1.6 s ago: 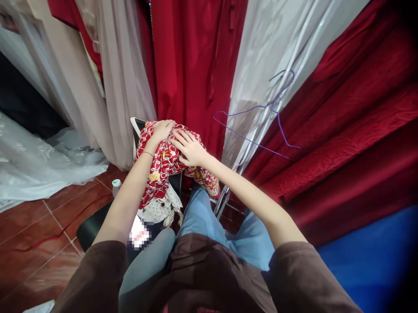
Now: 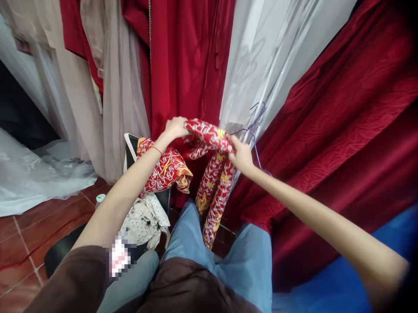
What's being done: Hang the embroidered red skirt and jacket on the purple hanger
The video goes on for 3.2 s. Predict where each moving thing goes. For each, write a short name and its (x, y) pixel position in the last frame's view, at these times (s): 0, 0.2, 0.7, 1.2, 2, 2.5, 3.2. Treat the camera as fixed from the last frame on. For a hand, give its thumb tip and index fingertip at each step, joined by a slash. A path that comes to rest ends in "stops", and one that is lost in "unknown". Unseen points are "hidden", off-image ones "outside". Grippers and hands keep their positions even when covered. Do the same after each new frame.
embroidered red skirt: (212, 161) (215, 173) (229, 199) (226, 207) (237, 211) (246, 212) (238, 205)
purple wire hanger: (253, 139) (253, 139) (253, 139) (253, 139) (253, 139) (253, 139) (235, 141)
left hand: (193, 134)/(187, 124) (208, 148)/(205, 147) (240, 171)/(241, 159) (216, 185)/(216, 180) (233, 181)/(232, 179) (240, 182)/(241, 181) (236, 186)/(236, 183)
right hand: (230, 151)/(223, 141) (230, 180)/(228, 173) (247, 176)/(243, 161) (252, 183)/(244, 174) (277, 199)/(278, 201) (291, 179)/(287, 179) (254, 156)/(260, 160)

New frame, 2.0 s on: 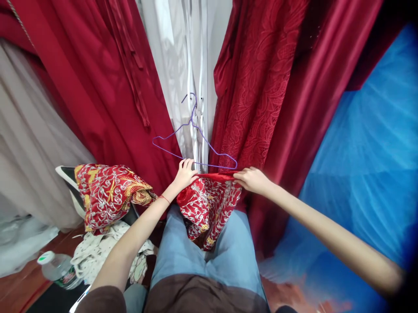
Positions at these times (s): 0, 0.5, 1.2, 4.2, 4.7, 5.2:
embroidered red skirt: (208, 204) (213, 203) (204, 200) (198, 190) (197, 190) (193, 192)
purple wire hanger: (193, 141) (193, 141) (178, 138) (193, 137) (198, 135) (198, 135)
left hand: (197, 176)/(196, 174) (202, 175)/(204, 174) (199, 181)/(199, 178) (162, 136)/(159, 141) (167, 148)/(167, 146) (167, 148)/(165, 149)
right hand: (236, 179)/(238, 180) (238, 158)/(236, 158) (202, 147)/(208, 149) (228, 144)/(226, 145) (194, 155)/(193, 140) (173, 156)/(171, 158)

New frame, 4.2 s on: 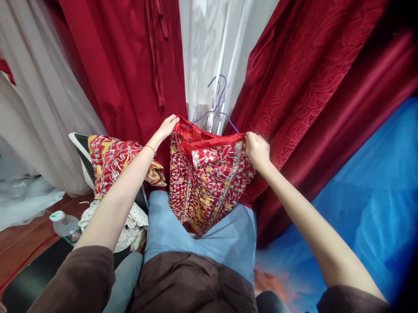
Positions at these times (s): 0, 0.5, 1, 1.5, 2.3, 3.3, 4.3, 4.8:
embroidered red skirt: (208, 178) (207, 178) (203, 179) (196, 180) (200, 178) (211, 175) (211, 171) (209, 171)
left hand: (179, 118)/(176, 123) (184, 131)/(184, 129) (184, 132)/(180, 133) (183, 132)/(181, 134) (183, 132)/(181, 134) (205, 148)/(191, 138) (186, 187)/(186, 189) (190, 187)/(190, 184)
right hand: (248, 137)/(245, 138) (211, 143)/(211, 128) (189, 140)/(186, 142) (187, 140)/(185, 143) (185, 102)/(189, 102) (193, 177)/(194, 181) (185, 185)/(185, 188) (187, 180)/(185, 181)

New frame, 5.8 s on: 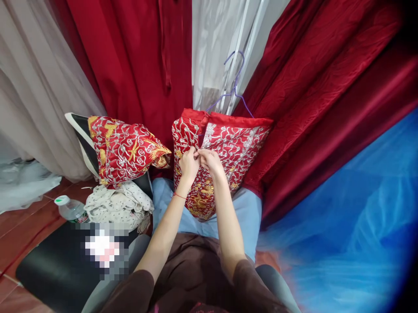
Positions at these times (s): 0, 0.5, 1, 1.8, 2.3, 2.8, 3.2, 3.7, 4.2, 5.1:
embroidered red skirt: (217, 156) (215, 160) (214, 164) (211, 163) (211, 159) (208, 164) (206, 165) (210, 167) (218, 156) (219, 147)
purple wire hanger: (232, 106) (232, 106) (232, 106) (232, 106) (227, 101) (225, 104) (223, 104) (227, 103) stops
left hand: (196, 152)/(197, 154) (200, 156)/(200, 157) (197, 156)/(195, 158) (186, 117)/(185, 112) (180, 109)/(178, 108) (202, 106)/(196, 113) (197, 106)/(192, 100) (191, 115)/(190, 115) (196, 156)/(195, 157) (197, 157)/(198, 156)
right hand: (197, 148)/(196, 155) (200, 126)/(197, 131) (205, 131)/(201, 139) (269, 129)/(264, 126) (267, 116)/(259, 115) (235, 120)/(238, 113) (229, 131)/(233, 119) (224, 138)/(227, 125) (198, 149)/(199, 145) (201, 156)/(200, 157)

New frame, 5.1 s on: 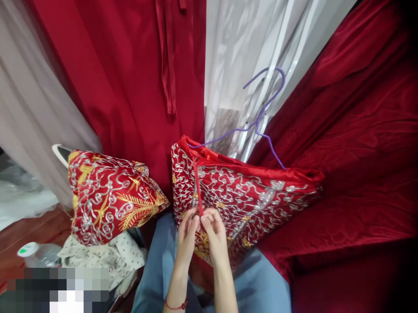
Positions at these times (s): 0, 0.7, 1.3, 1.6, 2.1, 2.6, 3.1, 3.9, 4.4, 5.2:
embroidered red skirt: (232, 202) (235, 199) (237, 193) (234, 190) (236, 192) (235, 192) (236, 192) (235, 192) (234, 191) (229, 194)
left hand: (198, 214)/(200, 208) (185, 215)/(190, 208) (189, 213)/(193, 215) (192, 216)/(194, 224) (195, 220)/(198, 225) (199, 223)/(202, 224) (190, 215)/(189, 212) (188, 219)/(187, 220) (177, 211)/(178, 211) (155, 160)/(157, 165)
right hand: (202, 215)/(202, 214) (189, 227)/(189, 235) (201, 231)/(200, 237) (205, 205)/(198, 209) (200, 217)/(199, 217) (202, 204)/(203, 208) (196, 205)/(196, 205) (202, 213)/(203, 204) (218, 204)/(220, 205) (293, 234)/(305, 238)

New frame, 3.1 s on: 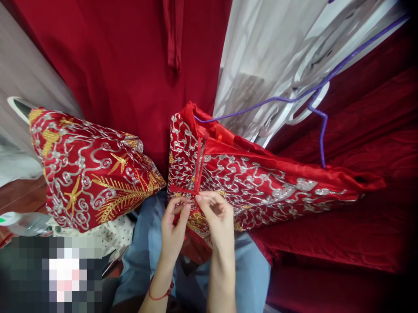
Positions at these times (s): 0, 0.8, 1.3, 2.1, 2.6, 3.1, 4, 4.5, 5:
embroidered red skirt: (248, 185) (247, 184) (247, 184) (241, 187) (244, 186) (247, 195) (238, 198) (238, 203) (238, 202)
left hand: (189, 204)/(188, 200) (185, 209)/(184, 208) (173, 199)/(175, 199) (148, 134)/(150, 141) (167, 138)/(168, 133) (203, 143)/(202, 142) (201, 147)/(203, 150) (219, 161)/(213, 161) (224, 167)/(215, 165)
right hand: (197, 195)/(197, 194) (203, 204)/(206, 194) (225, 197)/(225, 197) (313, 243)/(327, 249) (290, 231)/(292, 226) (210, 163)/(210, 152) (225, 141)/(224, 154) (221, 150)/(212, 139) (214, 160)/(202, 152)

